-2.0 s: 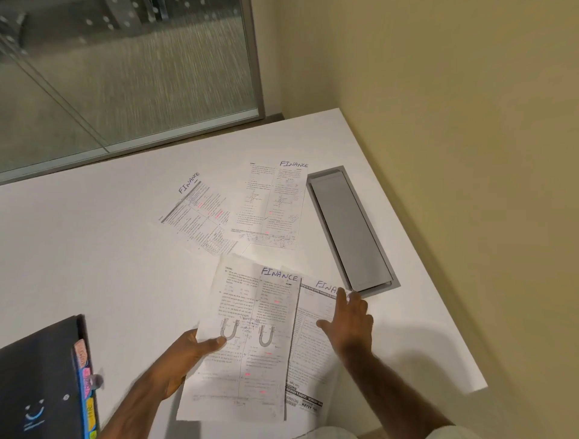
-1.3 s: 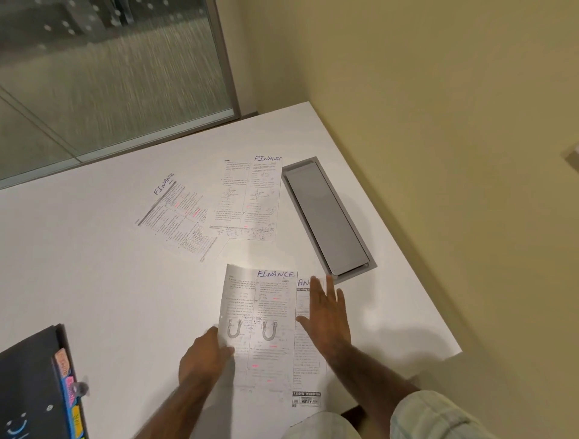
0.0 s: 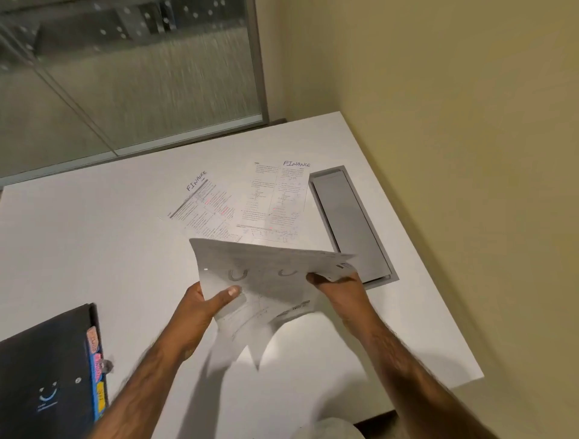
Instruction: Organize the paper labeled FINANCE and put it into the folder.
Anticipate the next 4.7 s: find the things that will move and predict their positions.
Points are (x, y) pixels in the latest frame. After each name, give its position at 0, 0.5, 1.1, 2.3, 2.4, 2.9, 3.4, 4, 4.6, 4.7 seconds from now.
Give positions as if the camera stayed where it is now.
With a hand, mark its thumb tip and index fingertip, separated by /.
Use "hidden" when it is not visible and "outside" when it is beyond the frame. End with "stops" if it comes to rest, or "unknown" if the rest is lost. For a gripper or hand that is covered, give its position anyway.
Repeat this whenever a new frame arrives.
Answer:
FINANCE sheet with U-shaped diagrams: (264, 288) (266, 271) (265, 280) (262, 290) (262, 291) (198, 306) (128, 342) (165, 341) (183, 337) (189, 341)
FINANCE sheet with barcode footer: (294, 311) (278, 311) hidden hidden hidden hidden hidden hidden hidden hidden
FINANCE sheet with dark header line: (206, 211) (206, 211) (206, 211) (206, 211) (206, 211) (206, 211) (206, 238) (205, 284) (219, 288) (221, 283)
left hand: (237, 288)/(239, 277) (240, 287)/(241, 275) (238, 285)/(238, 276) (248, 299)/(246, 287) (241, 296)/(241, 288) (174, 315)/(174, 302) (107, 359)/(107, 350) (148, 354)/(148, 344) (169, 350)/(166, 345) (174, 353)/(168, 346)
right hand: (307, 278)/(308, 269) (300, 272)/(303, 260) (303, 264)/(297, 255) (294, 276)/(287, 268) (292, 272)/(285, 267) (241, 255)/(249, 252) (212, 327)/(215, 292) (226, 339)/(224, 335) (234, 364)/(240, 338) (227, 344)/(238, 313)

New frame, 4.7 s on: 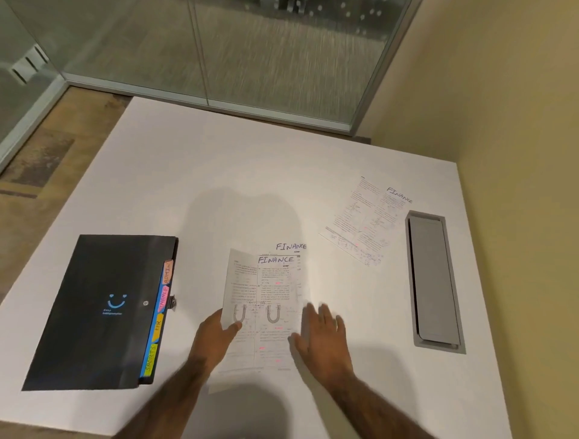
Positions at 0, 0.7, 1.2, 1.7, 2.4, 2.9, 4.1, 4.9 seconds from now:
FINANCE sheet with U-shaped diagrams: (260, 319) (261, 316) (264, 317) (281, 286) (312, 272) (322, 270) (450, 337) (450, 367)
FINANCE sheet with dark header line: (297, 276) (270, 247) (275, 244) (290, 223) hidden hidden hidden hidden
FINANCE sheet with graphs and handwritten notes: (371, 219) (371, 219) (371, 219) (371, 219) (371, 219) (371, 219) (326, 295) (321, 295)
left hand: (244, 324)/(239, 313) (248, 331)/(228, 304) (248, 330)/(228, 303) (256, 283)/(250, 271) (297, 271)/(297, 257) (301, 276)/(301, 269) (302, 346)/(297, 333) (317, 284)/(318, 240)
right hand: (295, 339)/(310, 314) (285, 278)/(291, 242) (290, 287)/(290, 281) (312, 291)/(308, 279) (348, 278)/(348, 264) (349, 281)/(350, 271) (471, 355)/(470, 351) (473, 389)/(473, 386)

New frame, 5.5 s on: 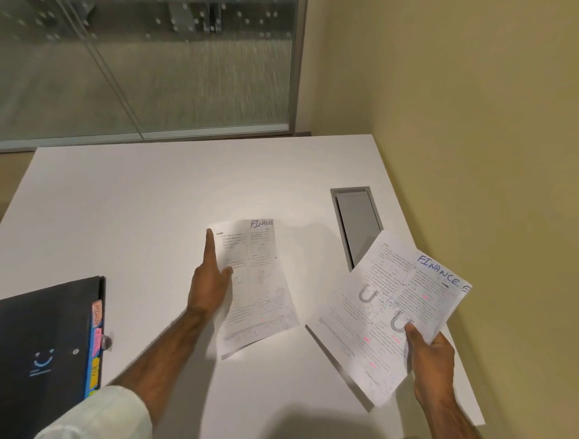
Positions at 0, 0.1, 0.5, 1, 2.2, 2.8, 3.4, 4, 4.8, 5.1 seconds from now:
FINANCE sheet with U-shaped diagrams: (385, 312) (387, 306) (340, 291) hidden hidden hidden hidden hidden hidden hidden
FINANCE sheet with graphs and handwritten notes: (253, 285) (243, 281) (254, 295) (274, 316) (286, 282) (283, 285) (293, 288) (177, 335) (155, 386) (157, 367)
left hand: (226, 269)/(208, 229) (220, 266)/(209, 220) (214, 257)/(191, 206) (237, 285)/(244, 270) (252, 288)/(260, 279) (253, 288)/(258, 279) (252, 286)/(253, 290) (102, 314)/(119, 323) (90, 337)/(57, 307) (94, 329)/(63, 305)
right hand: (407, 324)/(406, 319) (408, 318)/(408, 313) (346, 286)/(344, 275) (329, 280)/(316, 278) (320, 288)/(313, 271) (318, 287)/(308, 278) (319, 300)/(313, 294) (221, 335)/(214, 338) (170, 406)/(163, 410) (176, 383)/(169, 389)

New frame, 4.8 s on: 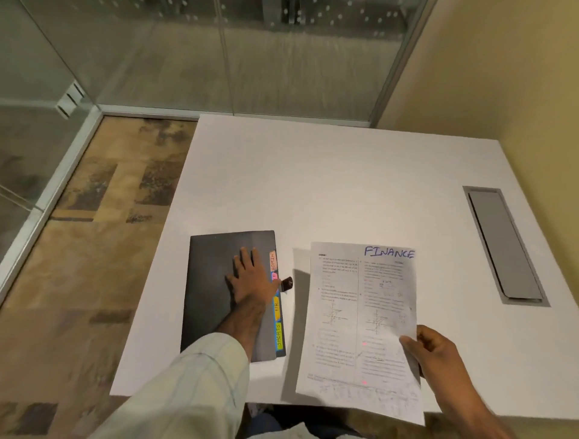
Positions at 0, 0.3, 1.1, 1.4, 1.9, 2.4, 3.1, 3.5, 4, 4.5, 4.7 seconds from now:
FINANCE sheet with graphs and handwritten notes: (362, 324) (359, 309) (361, 306) (365, 293) (318, 256) (304, 251) (283, 276) (278, 273) (273, 279) (275, 277) (281, 277)
black smiley folder with colored tabs: (231, 295) (234, 294) (233, 293) (232, 293) (238, 291) (233, 290) (228, 289) (239, 288) (253, 286) (261, 285) (262, 283)
left hand: (279, 279)/(252, 250) (279, 273)/(254, 249) (271, 275)/(262, 258) (269, 263)/(265, 264) (251, 252)/(247, 261) (238, 249)/(236, 257) (241, 247)/(239, 256) (250, 247)/(248, 256) (264, 243)/(257, 246) (271, 242)/(265, 246) (278, 240)/(269, 242)
right hand: (406, 337)/(399, 339) (402, 321)/(396, 325) (402, 319)/(396, 318) (404, 308)/(397, 308) (358, 275)/(352, 277) (350, 264)/(344, 270) (320, 276)/(315, 286) (304, 271)/(299, 282) (275, 279)/(277, 282) (276, 284)/(279, 286) (283, 282)/(286, 285)

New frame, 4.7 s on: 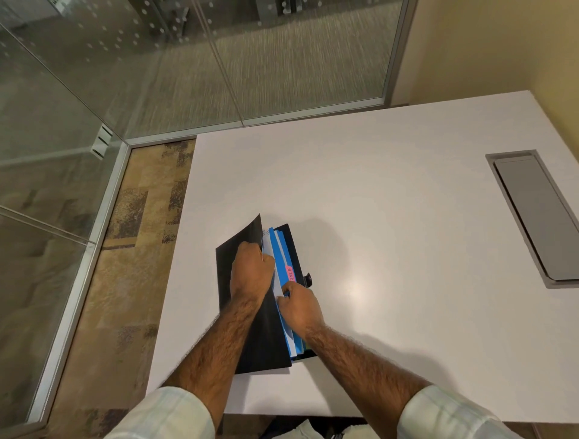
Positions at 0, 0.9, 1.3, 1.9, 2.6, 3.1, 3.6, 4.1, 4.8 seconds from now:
black smiley folder with colored tabs: (259, 297) (276, 294) (285, 290) (320, 274) (319, 272) (320, 273) (319, 274) (319, 275) (361, 253)
left hand: (267, 254)/(259, 257) (265, 288)/(243, 279) (261, 293)/(241, 285) (327, 279)/(313, 252) (330, 281)/(315, 255) (330, 282)/(315, 256) (328, 281)/(315, 256) (296, 288)/(279, 269) (322, 249)/(326, 242)
right hand: (279, 294)/(283, 297) (332, 294)/(335, 292) (339, 271)/(334, 276) (366, 285)/(357, 271) (351, 288)/(355, 264) (345, 291)/(355, 268) (344, 293)/(354, 263) (352, 274)/(359, 280) (400, 252)/(410, 257)

